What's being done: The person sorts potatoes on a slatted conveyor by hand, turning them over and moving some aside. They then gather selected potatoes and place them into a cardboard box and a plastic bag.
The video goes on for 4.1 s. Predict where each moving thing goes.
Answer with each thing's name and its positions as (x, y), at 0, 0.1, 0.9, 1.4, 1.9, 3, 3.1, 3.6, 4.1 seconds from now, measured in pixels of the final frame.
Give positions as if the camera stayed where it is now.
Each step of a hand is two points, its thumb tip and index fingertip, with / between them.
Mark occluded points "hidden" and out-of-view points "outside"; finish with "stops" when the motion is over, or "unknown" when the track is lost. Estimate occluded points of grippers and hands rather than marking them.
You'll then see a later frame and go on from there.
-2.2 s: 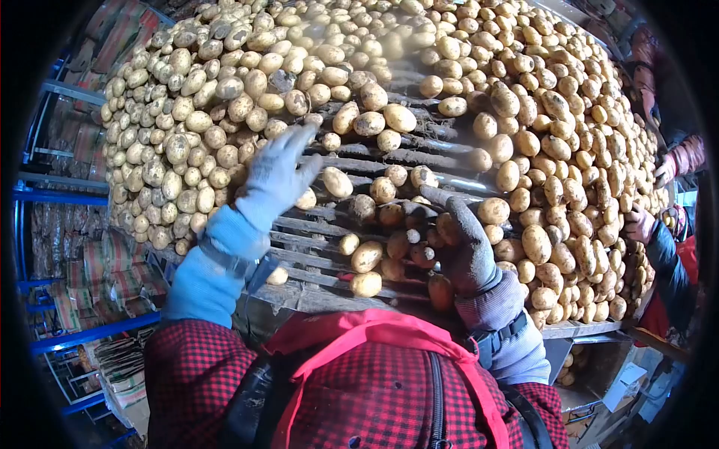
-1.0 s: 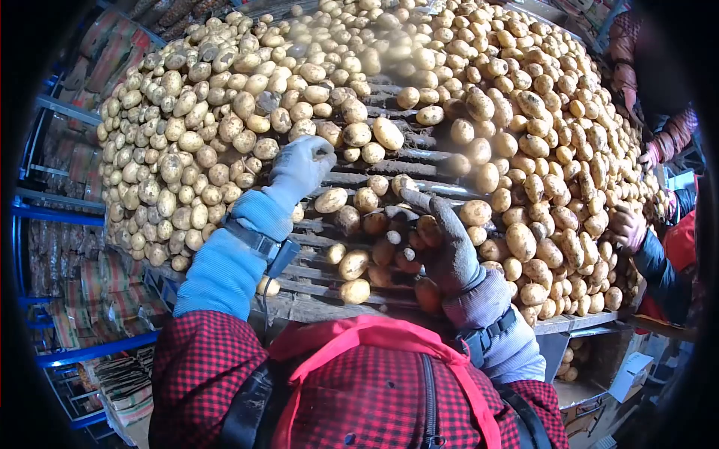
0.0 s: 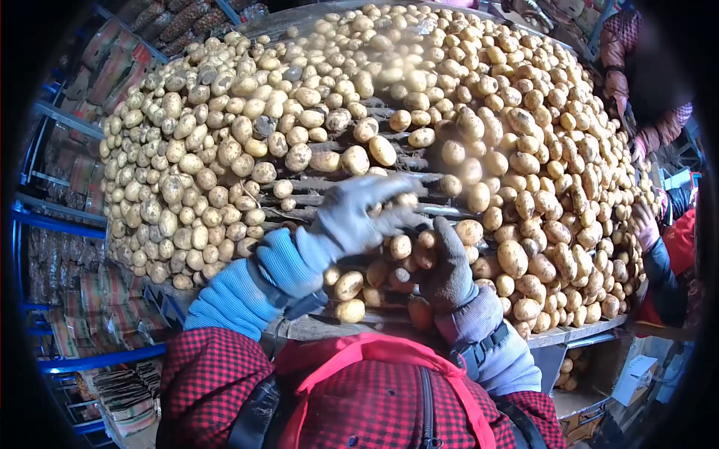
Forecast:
left hand: (413, 213)/(414, 185) (429, 230)/(435, 198) (351, 84)/(339, 67) (374, 130)/(356, 106) (304, 143)/(293, 121) (284, 162)/(266, 139) (305, 176)/(294, 155) (290, 146)/(294, 123) (299, 145)/(309, 132)
right hand: (443, 220)/(413, 232) (443, 221)/(416, 232) (455, 218)/(414, 206) (438, 218)/(407, 205) stops

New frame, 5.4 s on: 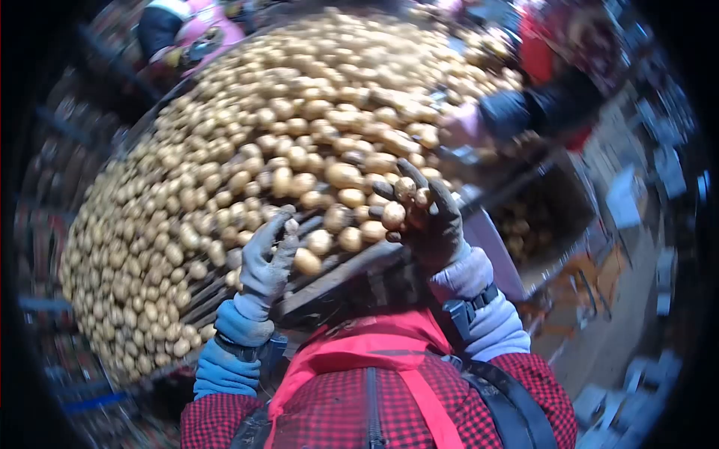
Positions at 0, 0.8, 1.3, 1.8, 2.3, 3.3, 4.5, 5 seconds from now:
handful of small potatoes: (404, 202) (565, 311) hidden hidden hidden hidden hidden hidden
left hand: (294, 234)/(288, 213) (435, 231)/(443, 205) (432, 233)/(451, 208) (511, 301)/(538, 279) (492, 290)/(507, 275) (256, 305)/(223, 257) (199, 224)/(185, 202) (226, 179)/(199, 182)
right hand: (439, 190)/(403, 166) (585, 315)/(579, 299) (608, 257)/(601, 248) (531, 318)/(533, 300) (515, 417)/(522, 416) (327, 256)/(304, 230) (338, 220)/(330, 198) (334, 218)/(325, 197)

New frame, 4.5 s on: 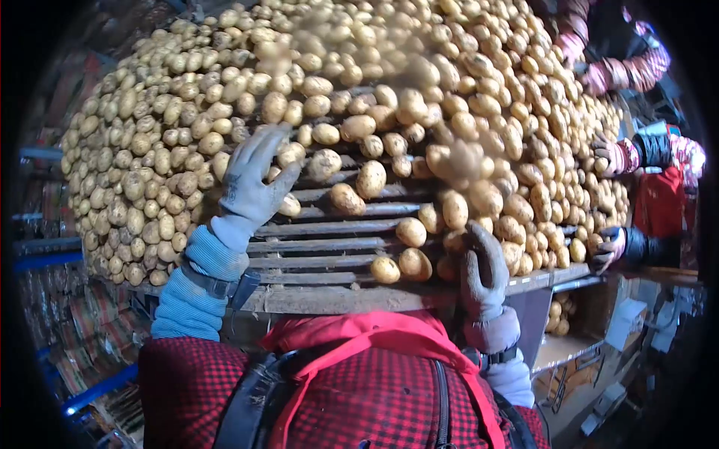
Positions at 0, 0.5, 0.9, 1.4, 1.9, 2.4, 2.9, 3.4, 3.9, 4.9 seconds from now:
large oval potato: hidden hidden hidden hidden (308, 87) (403, 152) (405, 159) (399, 182) (403, 182) (411, 180)
large round potato: hidden hidden hidden hidden hidden hidden (303, 64) (384, 140) (388, 140) (396, 140)
left hand: (294, 165)/(286, 126) (344, 113)/(299, 95) (406, 192)/(407, 147) (268, 52)/(251, 32) (327, 93)/(315, 70) (291, 31)/(284, 11) (318, 65)/(305, 54) (318, 106)/(309, 69) (285, 156)/(277, 130) (280, 127)/(277, 109)
right hand: (468, 255)/(473, 228) (470, 255)/(472, 227) (471, 194)/(463, 167) (402, 132)/(388, 118) (408, 118)/(388, 110) (425, 118)/(390, 121) (425, 115)/(386, 132) (401, 128)/(376, 122) unknown

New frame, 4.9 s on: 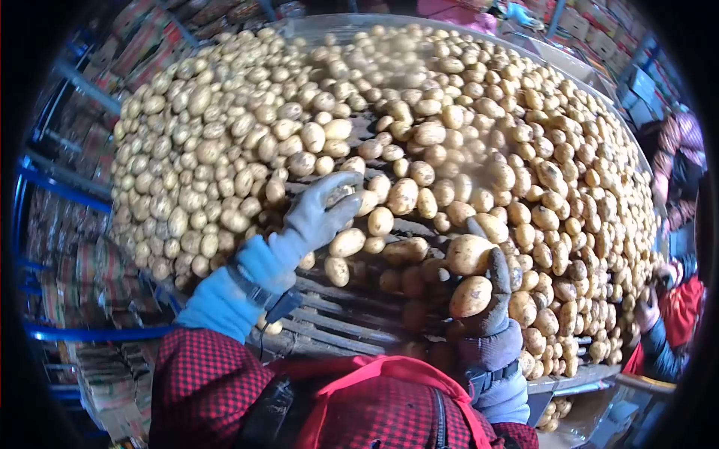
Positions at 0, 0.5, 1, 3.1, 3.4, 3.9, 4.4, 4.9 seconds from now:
large oval potato: (471, 296) (486, 292) (492, 296) hidden hidden hidden hidden hidden
large round potato: (469, 255) (491, 250) (504, 256) hidden hidden hidden hidden hidden
small potato: (340, 195) (434, 213) (489, 256) hidden hidden hidden hidden hidden
long yellow potato: hidden hidden hidden hidden hidden (410, 256) (418, 250) (431, 232)
left hand: (359, 201)/(359, 179) (452, 219)/(457, 198) (496, 252)/(500, 216) (492, 330)/(514, 306) (487, 350)/(509, 317) (364, 263)/(360, 219) (409, 261)/(443, 247) (434, 210)/(445, 194)
right hand: (510, 244)/(470, 222) (523, 246)/(493, 223) (535, 253)/(508, 224) outside (585, 440)/(592, 426) (557, 365)/(569, 348) stops

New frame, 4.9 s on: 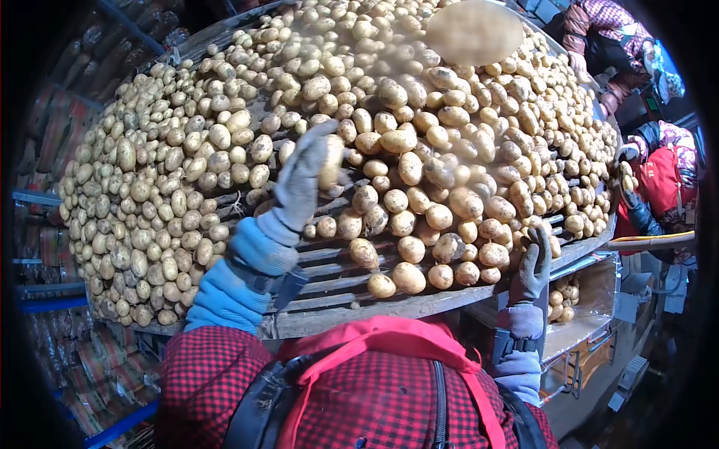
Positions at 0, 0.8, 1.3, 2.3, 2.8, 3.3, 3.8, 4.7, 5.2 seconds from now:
long yellow potato: (329, 161) (560, 332) hidden hidden hidden hidden hidden hidden hidden
large blemished potato: hidden hidden hidden (505, 258) (504, 260) (509, 258) (506, 273) (565, 334) (555, 304)
round yellow potato: hidden hidden hidden hidden hidden (405, 128) (524, 232) (581, 317) (569, 294)
left hand: (315, 137)/(332, 125) (315, 148)/(300, 117) (313, 152)/(298, 125) (418, 189)/(416, 153) (383, 107)/(385, 69) (415, 104)/(421, 111) (529, 214)/(532, 204) (436, 190)/(439, 157) (438, 186)/(438, 160)
right hand: (535, 246)/(540, 230) (581, 336)/(564, 316) (558, 375)/(561, 369) (529, 236)/(497, 220) (531, 240)/(498, 223) (533, 232)/(506, 225) (526, 254)/(518, 221) (584, 336)/(584, 315) (572, 314)/(576, 309)

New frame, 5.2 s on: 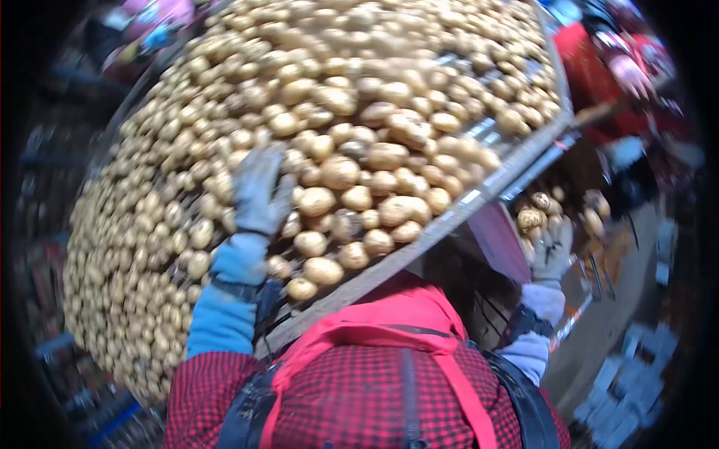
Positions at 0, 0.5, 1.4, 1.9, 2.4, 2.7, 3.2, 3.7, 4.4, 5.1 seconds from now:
left hand: (291, 177)/(281, 151) (220, 223)/(192, 197) (271, 177)/(247, 131) (181, 181)/(161, 159) (218, 268)/(208, 246) (195, 234)/(198, 218) (195, 249)/(196, 232) (169, 244)/(153, 219) (184, 220)/(176, 205) (196, 233)/(182, 217)
right hand: (555, 226)/(561, 216) (485, 179)/(480, 152) (424, 190)/(430, 166) (425, 190)/(431, 167) (426, 189)/(429, 164) (424, 191)/(430, 166) (299, 168)/(287, 151) (209, 195)/(199, 207) (211, 189)/(210, 191) (213, 195)/(206, 194)

